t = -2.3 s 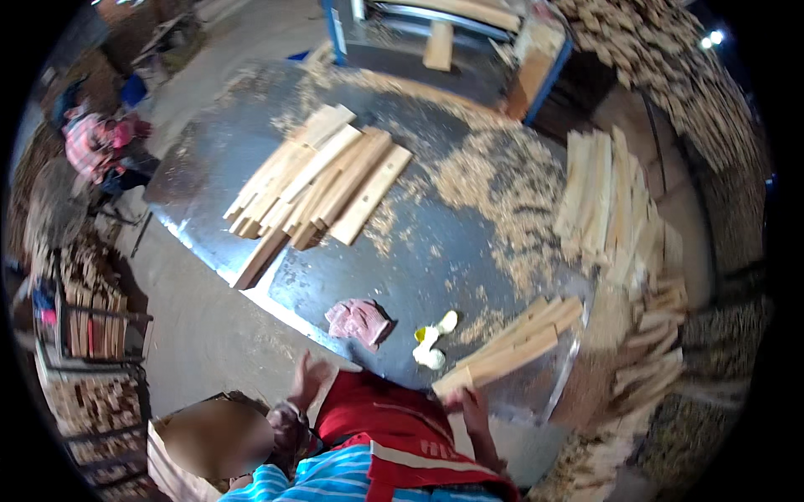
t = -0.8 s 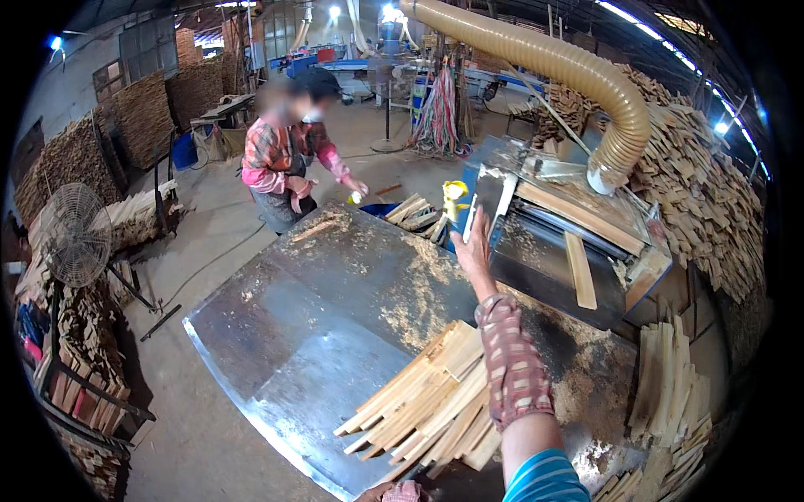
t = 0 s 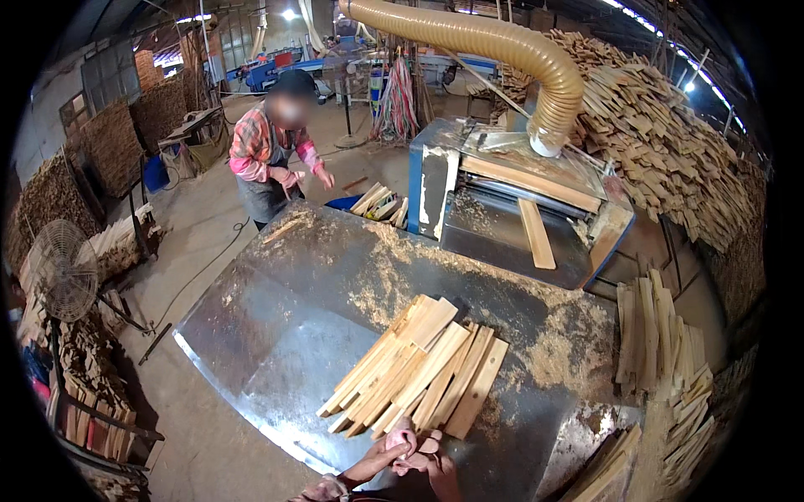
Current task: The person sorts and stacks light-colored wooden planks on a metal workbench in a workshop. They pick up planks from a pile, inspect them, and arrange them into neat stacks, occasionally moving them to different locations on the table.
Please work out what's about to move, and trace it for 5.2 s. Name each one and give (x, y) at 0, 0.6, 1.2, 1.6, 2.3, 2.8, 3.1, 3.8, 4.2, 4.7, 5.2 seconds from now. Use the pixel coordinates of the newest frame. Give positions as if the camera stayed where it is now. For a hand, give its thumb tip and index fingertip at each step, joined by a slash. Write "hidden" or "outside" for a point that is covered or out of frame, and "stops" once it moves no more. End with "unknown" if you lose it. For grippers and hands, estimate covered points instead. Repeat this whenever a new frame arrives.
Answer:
pink knit work glove: (407, 446) (449, 467) (485, 465) (491, 448) (493, 449) (488, 443) (483, 442) (453, 446) (431, 447) (448, 450) (449, 430)
pink knit work glove: (401, 439) (434, 462) (431, 447) (443, 481) stops
left hand: (407, 445)/(410, 442) (446, 477)/(447, 464) (427, 463)/(433, 447) (418, 483)/(429, 465) (463, 473)/(465, 459) (471, 482)/(481, 470) (457, 455)/(460, 452) (442, 452)/(438, 465) (419, 435)/(422, 445) (444, 448)/(461, 440) (429, 431)/(448, 413)
right hand: (428, 460)/(425, 455) (461, 468)/(465, 457) (506, 461)/(502, 452) (531, 452)/(525, 441) (518, 449)/(507, 448) (510, 461)/(509, 449) (512, 462)/(514, 450) (462, 462)/(464, 460) (439, 468)/(440, 468) (430, 472)/(431, 473) (421, 478)/(426, 478)

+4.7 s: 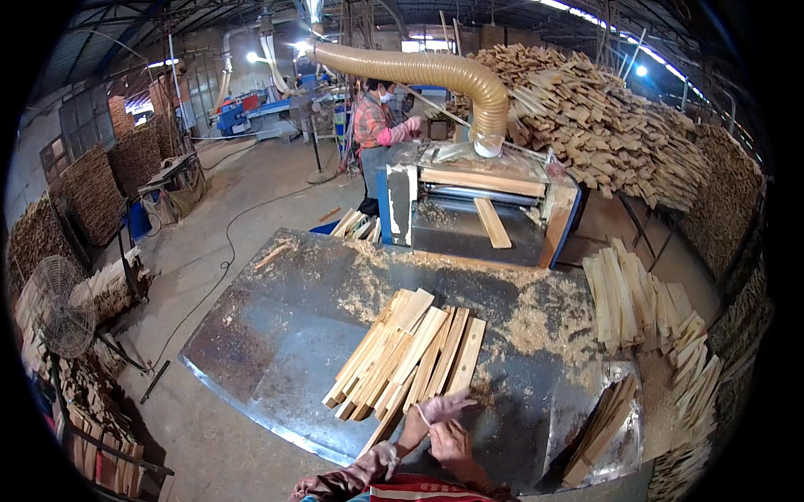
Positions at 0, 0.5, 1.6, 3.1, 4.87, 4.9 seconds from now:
pink knit work glove: (445, 407) (440, 378) (449, 377) hidden (451, 423) (450, 423)
left hand: (441, 405)/(455, 397) (422, 380)/(436, 366) (489, 374)/(496, 341) (440, 421)/(449, 391) (447, 429)/(452, 425) (449, 429)/(452, 427)
right hand: (433, 427)/(434, 428) (422, 421)/(426, 418) (425, 430)/(429, 419) (523, 368)/(519, 364) (433, 441)/(435, 427) (436, 443)/(439, 429)

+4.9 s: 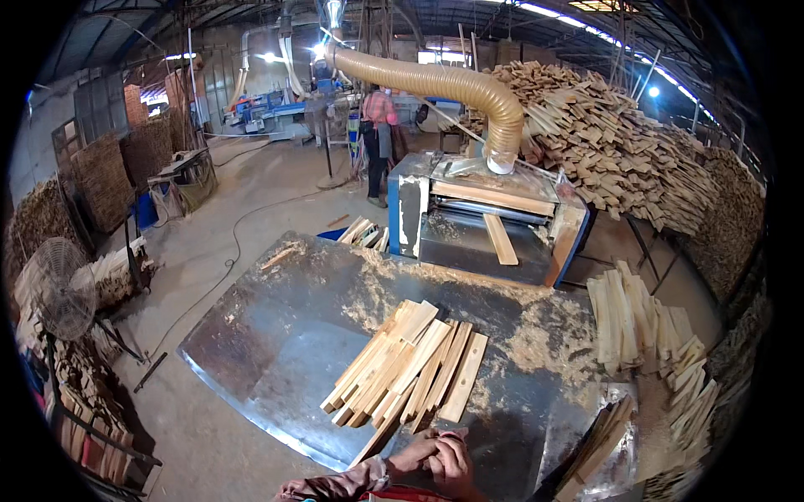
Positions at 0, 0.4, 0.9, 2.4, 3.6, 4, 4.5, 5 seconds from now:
pink knit work glove: (450, 435) (455, 440) (463, 429) (480, 440) hidden hidden hidden hidden
pink knit work glove: hidden hidden hidden hidden (482, 459) (447, 455) (458, 452) (475, 451)
left hand: (448, 442)/(451, 440) (466, 444)/(465, 437) (477, 449)/(484, 438) (485, 485)/(491, 481) (459, 484)/(465, 477) (429, 474)/(430, 446) (428, 470)/(430, 450) (430, 465)/(436, 454)
right hand: (435, 454)/(439, 441) (455, 461)/(460, 452) (472, 430)/(464, 426) (502, 420)/(477, 410) (518, 450)/(515, 451) (587, 463)/(600, 467) (581, 466)/(603, 463) (584, 465)/(609, 461)

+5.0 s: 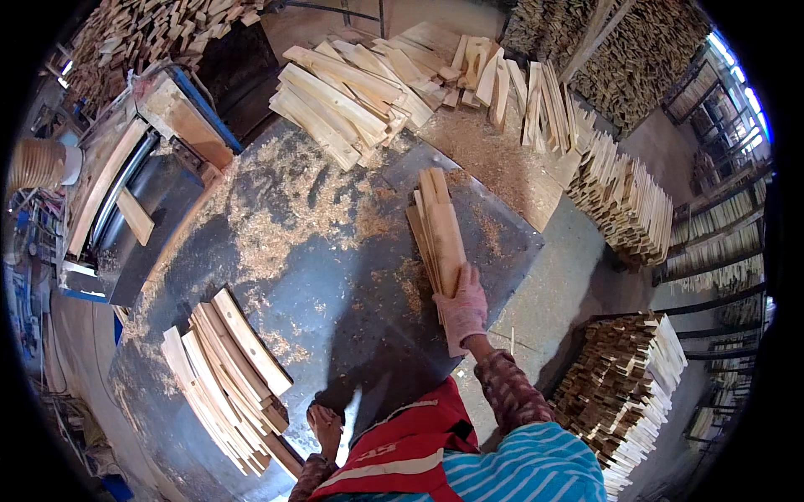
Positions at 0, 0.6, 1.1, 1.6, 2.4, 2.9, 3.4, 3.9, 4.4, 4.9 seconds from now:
pink knit work glove: (322, 417) (328, 425) (329, 428) (329, 428) (327, 430) (343, 434) (280, 488) (287, 501) (287, 471) (307, 474)
long tan wooden plank: (450, 270) (487, 277) (449, 289) (465, 269) stops
left hand: (337, 415)/(325, 407) (343, 424)/(313, 409) (365, 441)/(333, 435) (409, 472)/(388, 475) (345, 408)/(327, 404) (339, 404)/(336, 395) (317, 432)/(315, 424) (327, 428)/(314, 420) (316, 414)/(337, 427) (300, 418)/(305, 408)
right hand: (447, 293)/(473, 264) (478, 291)/(494, 269) (427, 308)/(449, 268) (421, 299)/(420, 295) (443, 323)/(447, 315) (359, 425)/(357, 413) (313, 417)/(308, 407) (314, 435)/(291, 415) (320, 407)/(304, 393) (338, 426)/(346, 414)

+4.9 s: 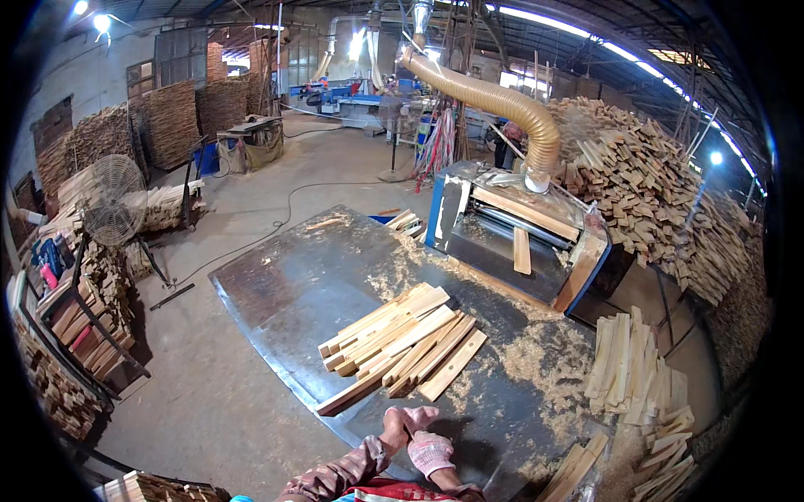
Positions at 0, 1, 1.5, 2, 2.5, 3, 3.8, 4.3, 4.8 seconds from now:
pink knit work glove: (416, 419) (393, 423) (349, 425) hidden hidden hidden hidden hidden hidden
long cream wooden plank: (417, 331) (417, 331) (417, 331) (417, 331) (417, 331) (417, 331) (417, 331) (431, 331) (429, 351)
long light wooden plank: (364, 324) (364, 324) (364, 324) (364, 324) (364, 324) (377, 314) (371, 318) (375, 311) (375, 311)
left hand: (410, 408)/(423, 412) (394, 403)/(410, 406) (348, 401)/(359, 403) (297, 391)/(315, 399) (317, 369)/(332, 378) (341, 355)/(330, 346) (347, 341)/(336, 341) (408, 318)/(394, 297) (413, 318)/(419, 293)
right hand: (412, 440)/(421, 445) (381, 454)/(394, 455) (349, 457)/(360, 457) (292, 447)/(302, 446) (303, 420)/(316, 423) (392, 376)/(408, 369) (429, 349)/(453, 347) (419, 351)/(441, 340) (412, 373)/(427, 378)

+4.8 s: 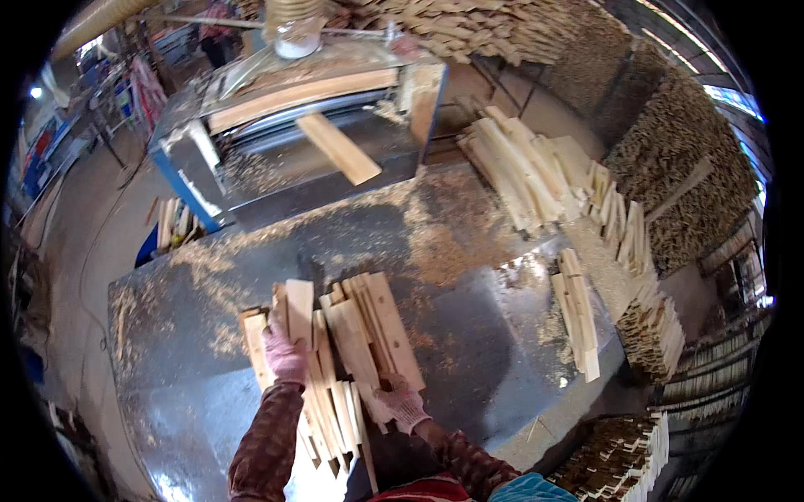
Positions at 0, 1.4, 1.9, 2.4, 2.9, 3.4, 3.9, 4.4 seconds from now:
short pale wooden board: (299, 314) (411, 394) (374, 414) (519, 363) (569, 335) (577, 331) (577, 331) hidden
short wooden board with rough edge: (281, 314) (301, 483) (383, 489) (556, 386) (541, 357) (495, 377) (459, 392) (403, 419)
short tan wooden board: hidden hidden hidden (591, 301) (591, 301) (589, 300) (565, 319) (578, 338)
left hand: (301, 342)/(273, 312) (322, 456)/(297, 423) (382, 463)/(358, 432) (502, 410)/(498, 385) (485, 387)/(480, 368) (445, 408)/(438, 388) (414, 423)/(408, 403) (378, 435)/(373, 421)
right hand: (376, 391)/(387, 373) (430, 403)/(424, 391) (395, 429)/(389, 407) (500, 394)/(484, 389) (560, 346)/(562, 338) (573, 329)/(589, 312) (557, 342)/(562, 331) (560, 339)/(563, 324)

